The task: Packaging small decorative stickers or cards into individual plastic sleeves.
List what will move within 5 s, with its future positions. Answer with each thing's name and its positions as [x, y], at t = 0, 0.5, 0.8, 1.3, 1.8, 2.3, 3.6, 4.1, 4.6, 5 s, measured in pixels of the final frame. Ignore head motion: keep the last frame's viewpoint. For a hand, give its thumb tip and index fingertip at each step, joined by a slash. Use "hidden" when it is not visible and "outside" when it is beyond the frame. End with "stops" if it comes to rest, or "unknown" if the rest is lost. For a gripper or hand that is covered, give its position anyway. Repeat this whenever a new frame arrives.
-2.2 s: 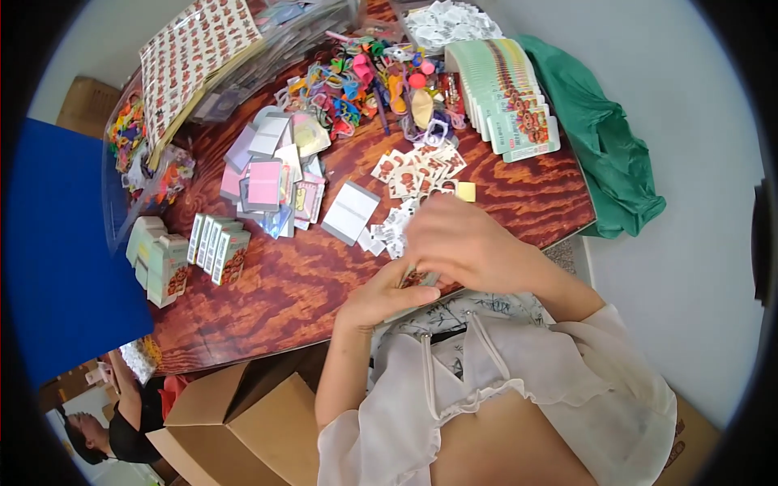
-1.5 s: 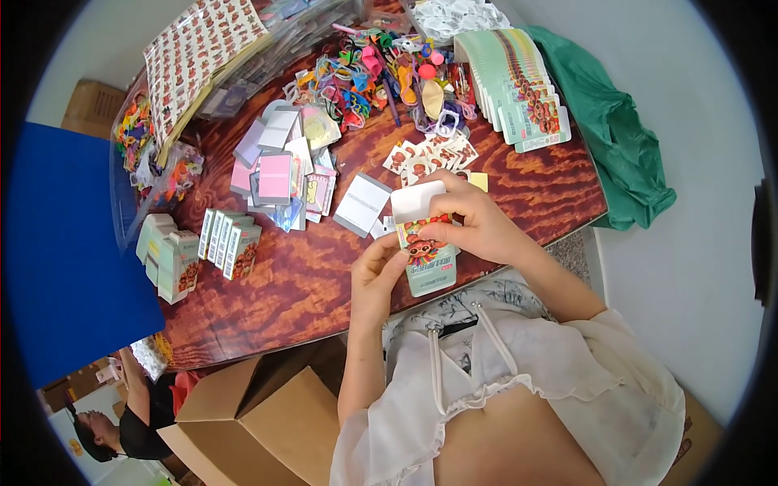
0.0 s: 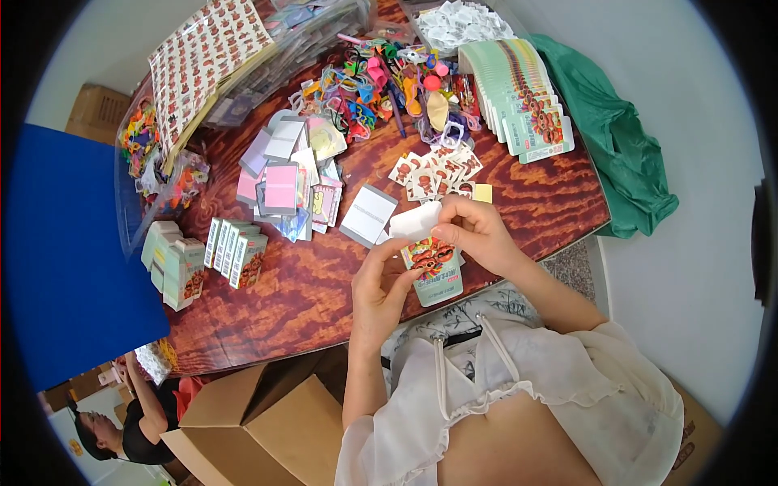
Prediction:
small green cartoon-printed box: [433, 262] [431, 267] [435, 273] [415, 270] [337, 279] [330, 281] [343, 276] [354, 263] [354, 261] [382, 258]
pink and white card in gray-edged sleeve: [368, 215] [368, 215] [368, 215] [368, 215] [356, 224] [375, 202] [386, 207] [401, 171] [414, 197] [411, 212]
left hand: [415, 270]/[403, 240] [419, 271]/[393, 235] [423, 277]/[394, 238] [391, 278]/[355, 235] [364, 281]/[316, 267] [351, 287]/[305, 274] [362, 287]/[313, 265] [372, 279]/[326, 253] [371, 279]/[330, 252] [395, 275]/[359, 242]
right hand: [436, 241]/[430, 222] [428, 241]/[429, 232] [433, 239]/[429, 235] [425, 228]/[415, 218] [366, 227]/[347, 193] [374, 240]/[351, 204] [402, 242]/[376, 214] [413, 159]/[409, 156] [427, 177]/[424, 182] [421, 193]/[419, 198]

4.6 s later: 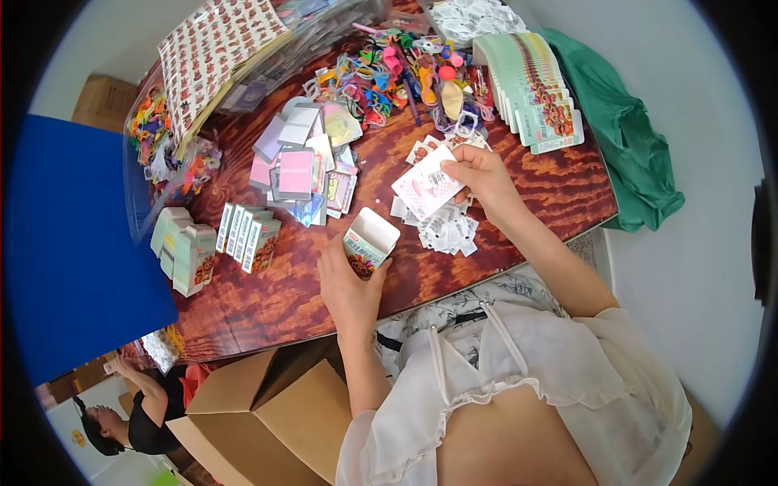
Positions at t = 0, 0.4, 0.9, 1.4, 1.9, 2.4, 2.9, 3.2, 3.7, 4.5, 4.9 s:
small green cartoon-printed box: [368, 245] [396, 243] [392, 245] [392, 240] [399, 240] [384, 230] [388, 224] [380, 228] [380, 221] [369, 225] [367, 225]
pink and white card in gray-edged sleeve: [429, 183] [426, 198] [413, 214] [402, 222] [408, 223] [388, 224] [390, 216] [380, 225] [384, 214] [372, 218] [368, 218]
thin red plastic toy: hidden hidden hidden hidden hidden hidden hidden [396, 103] [389, 218] [375, 230] [374, 231]
small yellow plastic trinket: hidden hidden hidden hidden hidden hidden hidden hidden hidden [386, 109] [403, 118]
left hand: [385, 263]/[345, 236] [409, 260]/[374, 227] [408, 257]/[371, 224] [403, 255]/[365, 224] [410, 260]/[377, 224] [392, 247]/[355, 215] [400, 241]/[360, 210] [388, 248]/[351, 210] [390, 242]/[351, 206] [387, 238]/[344, 206] [385, 240]/[340, 206]
right hand: [442, 165]/[439, 169] [437, 180]/[434, 184] [428, 205]/[412, 191] [433, 227]/[399, 205] [414, 221]/[421, 218] [404, 155]/[409, 159] [369, 113]/[382, 112] [410, 117]/[419, 121] [425, 226]/[423, 217] [385, 112]/[390, 105] [406, 124]/[414, 122]

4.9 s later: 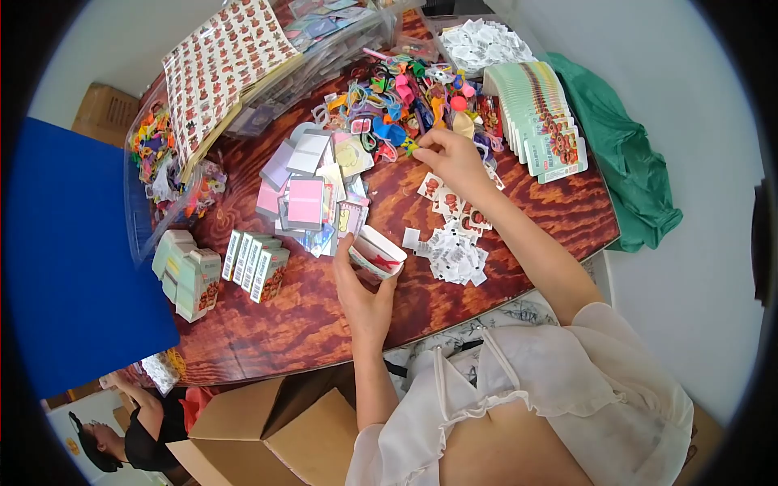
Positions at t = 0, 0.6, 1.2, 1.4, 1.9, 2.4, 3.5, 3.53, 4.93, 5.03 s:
small green cartoon-printed box: [376, 255] [384, 262] [380, 252] [382, 256] [382, 252] [388, 251] [361, 271] [360, 273] hidden hidden
pink and white card in gray-edged sleeve: [378, 249] [387, 258] hidden hidden hidden [389, 244] [362, 263] [360, 265] hidden hidden
thin red plastic toy: [383, 261] [390, 266] hidden hidden hidden [401, 257] [370, 277] [369, 278] hidden hidden
small yellow plastic trinket: [411, 147] [421, 172] [374, 248] [377, 239] hidden hidden hidden hidden hidden hidden
left hand: [394, 270]/[349, 237] [408, 275]/[363, 233] [406, 265]/[367, 234] [401, 268]/[363, 239] [403, 265]/[361, 237] [416, 266]/[369, 238] [389, 282]/[337, 259] [387, 282]/[336, 260] unknown
right hand: [414, 153]/[422, 151] [429, 177]/[424, 171] [389, 248]/[396, 246] [394, 243]/[399, 243] [401, 241]/[404, 237] [420, 256]/[421, 249] [420, 244]/[415, 236] [420, 245]/[416, 237] [407, 258]/[389, 243] [412, 261]/[395, 249]

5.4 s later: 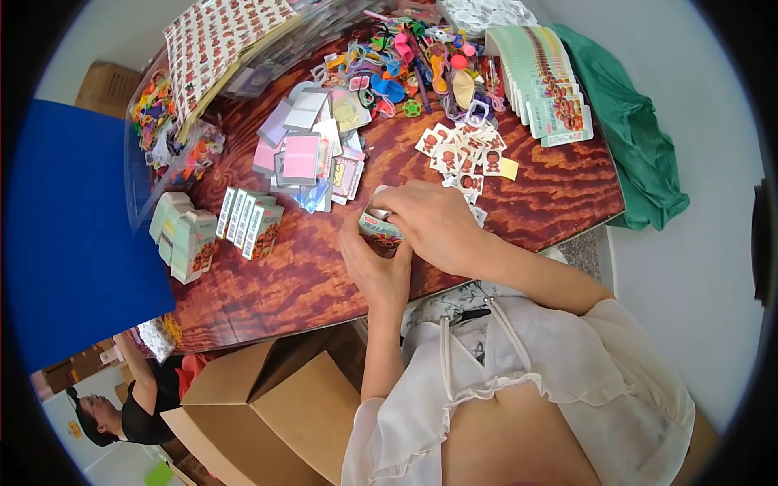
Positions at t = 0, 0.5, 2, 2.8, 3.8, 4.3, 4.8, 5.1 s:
small green cartoon-printed box: [381, 228] [394, 211] [442, 242] [434, 249] [432, 257] [434, 243] [423, 234] [419, 230]
left hand: [406, 232]/[362, 209] [419, 232]/[370, 207] [432, 246]/[396, 204] [407, 237]/[395, 211] [412, 237]/[407, 213] [451, 250]/[399, 206] [435, 248]/[381, 213] [435, 245]/[385, 215]
right hand: [392, 218]/[380, 204] [414, 211]/[409, 191] [451, 217]/[448, 212] [445, 219]/[444, 216] [454, 229]/[442, 225] [458, 210]/[445, 204] [451, 229]/[441, 222] [444, 232]/[432, 225]

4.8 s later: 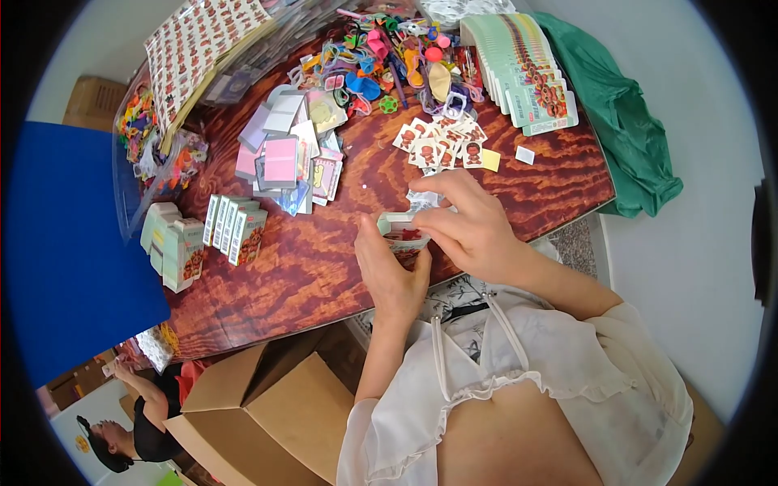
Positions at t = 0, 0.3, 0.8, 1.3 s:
small green cartoon-printed box: [404, 232] [400, 228] [395, 220] [390, 223]
left hand: [420, 245]/[360, 213] [419, 242]/[364, 214] [397, 241]/[361, 210] [394, 241]/[360, 213]

